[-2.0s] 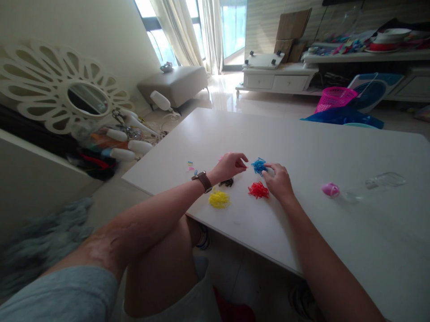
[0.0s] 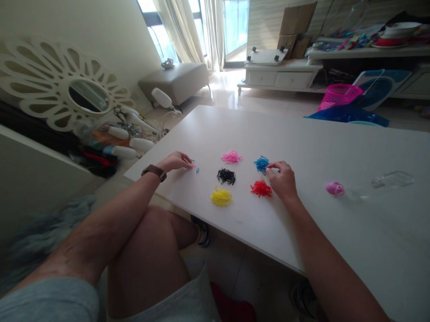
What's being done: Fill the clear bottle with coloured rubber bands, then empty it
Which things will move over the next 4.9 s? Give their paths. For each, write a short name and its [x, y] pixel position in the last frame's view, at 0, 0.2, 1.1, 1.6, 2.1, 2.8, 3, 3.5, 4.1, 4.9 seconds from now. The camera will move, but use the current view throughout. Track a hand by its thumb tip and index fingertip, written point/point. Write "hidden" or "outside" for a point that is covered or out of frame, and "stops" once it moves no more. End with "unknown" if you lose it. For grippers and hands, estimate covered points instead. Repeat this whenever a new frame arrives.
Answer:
pink rubber band: [193, 166] [193, 167] [225, 157] hidden hidden hidden hidden hidden hidden hidden
blue rubber band: [198, 170] [198, 170] [198, 170] [198, 170] [198, 170] [208, 167] [218, 169] [249, 173] [267, 167] hidden
small blue-green rubber band: [193, 161] [193, 161] [193, 161] [193, 161] [195, 162] hidden hidden hidden hidden [250, 172]
left hand: [194, 170]/[191, 165] [195, 171]/[191, 168] [228, 155]/[224, 154] [197, 157]/[198, 153] [198, 166]/[197, 164] [210, 168]/[209, 167] [227, 173]/[227, 172] [249, 178]/[249, 173] [245, 174]/[246, 171] [252, 174]/[248, 171]
right hand: [269, 169]/[266, 170] [268, 169]/[266, 170] [266, 170]/[263, 171] [265, 170]/[262, 171] [263, 170]/[261, 172] [261, 170]/[259, 172] [253, 174]/[252, 175] [253, 176]/[251, 178] [269, 165]/[270, 165] [252, 176]/[250, 178]

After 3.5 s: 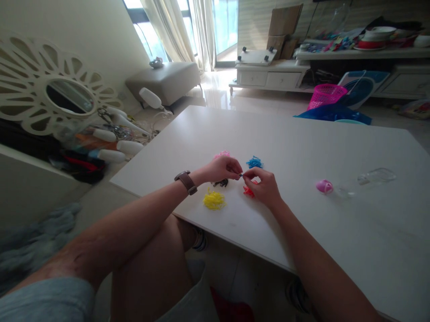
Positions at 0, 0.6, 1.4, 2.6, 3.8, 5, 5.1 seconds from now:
clear bottle: [376, 176] [376, 176] [376, 176] [376, 176] [376, 176] [335, 185] [305, 195]
blue rubber band: [241, 174] [260, 167] hidden hidden hidden hidden hidden
small blue-green rubber band: hidden hidden [241, 175] [262, 168] hidden hidden hidden
left hand: [241, 179]/[241, 174] [237, 176]/[238, 172] [244, 176]/[240, 172] [215, 187]/[216, 188] [238, 172]/[232, 175] [228, 183]/[226, 185] [230, 185]/[229, 184]
right hand: [245, 177]/[244, 179] [261, 165]/[262, 165] [244, 177]/[243, 180] [264, 167]/[263, 170] [283, 162]/[281, 161] [330, 185]/[331, 184] [304, 194]/[306, 189]

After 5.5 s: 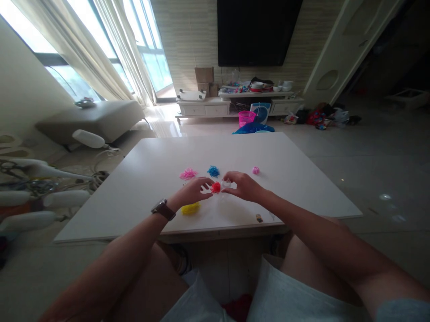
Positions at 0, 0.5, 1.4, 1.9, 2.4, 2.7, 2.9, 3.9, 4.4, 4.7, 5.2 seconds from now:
clear bottle: [220, 187] [213, 175] [206, 183] [210, 184] [211, 185] [213, 184] [214, 184] [215, 185] [208, 178] [208, 178] [205, 182]
left hand: [215, 195]/[215, 186] [214, 182]/[210, 179] [205, 188]/[205, 179] [214, 189]/[214, 183] [217, 190]/[217, 183] [217, 189]/[217, 185] [218, 189]/[219, 184] [221, 187]/[218, 185] [214, 180]/[210, 175] [214, 182]/[210, 177] [208, 186]/[209, 178]
right hand: [222, 190]/[223, 184] [219, 181]/[218, 172] [220, 183]/[217, 183] [219, 183]/[216, 183] [219, 181]/[216, 184] [220, 180]/[218, 180] [220, 178]/[217, 179] [220, 174]/[218, 173] [224, 189]/[220, 185] [222, 190]/[221, 191] [225, 180]/[222, 180]

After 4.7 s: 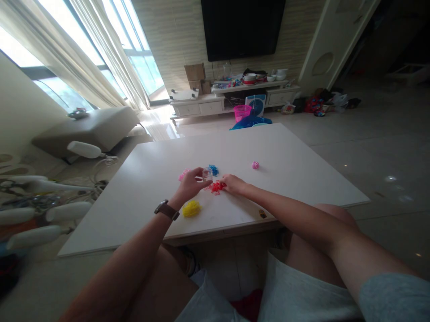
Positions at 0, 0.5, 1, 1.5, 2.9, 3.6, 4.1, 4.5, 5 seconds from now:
clear bottle: [206, 178] [205, 182] [209, 185] [209, 185] [205, 180] [213, 186] stops
bunch of red rubber bands: [216, 187] [217, 189] [217, 189] [217, 189] [216, 189] [213, 193] stops
left hand: [213, 182]/[209, 177] [208, 186]/[208, 177] [216, 188]/[216, 181] [217, 187]/[217, 180] [210, 182]/[205, 177] [220, 190]/[217, 186] stops
right hand: [223, 188]/[222, 189] [224, 178]/[221, 179] [219, 179]/[216, 180] [219, 177]/[216, 178] [227, 187]/[227, 189] [217, 175]/[216, 175] [218, 177]/[215, 178] [217, 173]/[216, 176] [219, 169]/[219, 172]

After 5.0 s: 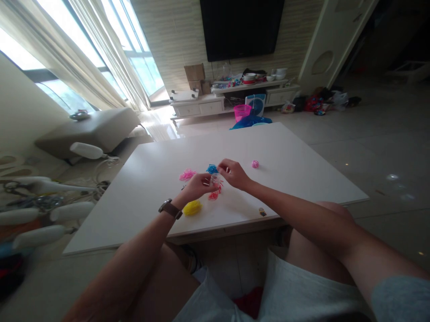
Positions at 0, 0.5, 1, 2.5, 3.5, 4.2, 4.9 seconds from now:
clear bottle: [214, 183] [204, 177] [204, 176] [208, 184] [206, 175] stops
bunch of red rubber bands: [214, 194] [216, 186] [216, 184] [215, 183] [212, 183] [209, 182] [211, 185]
left hand: [219, 188]/[217, 183] [208, 178]/[205, 173] [207, 180]/[205, 174] [216, 187]/[216, 182] [211, 175]/[207, 170] stops
right hand: [218, 168]/[219, 171] [217, 193]/[216, 185] [223, 182]/[220, 182] [218, 178]/[215, 181] [226, 173]/[223, 172] [224, 189]/[221, 188] [220, 188]/[216, 186]

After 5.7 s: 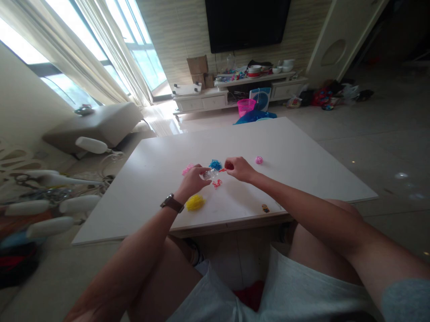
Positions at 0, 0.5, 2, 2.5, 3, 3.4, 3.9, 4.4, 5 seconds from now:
bunch of red rubber bands: [222, 171] [218, 181] [207, 179] hidden hidden hidden [214, 180] [208, 176] [208, 178]
left hand: [211, 181]/[213, 171] [217, 183]/[218, 176] [210, 172]/[207, 168] [209, 178]/[210, 171] [219, 184]/[219, 178] [219, 183]/[219, 178] [217, 174]/[214, 170] [209, 169]/[204, 167] [210, 172]/[205, 169]
right hand: [229, 170]/[225, 170] [223, 175]/[220, 176] [218, 185]/[218, 184] [225, 177]/[223, 179] [222, 177]/[219, 179] [221, 175]/[219, 176] [224, 166]/[221, 166] [220, 188]/[218, 185] [218, 187]/[218, 190]

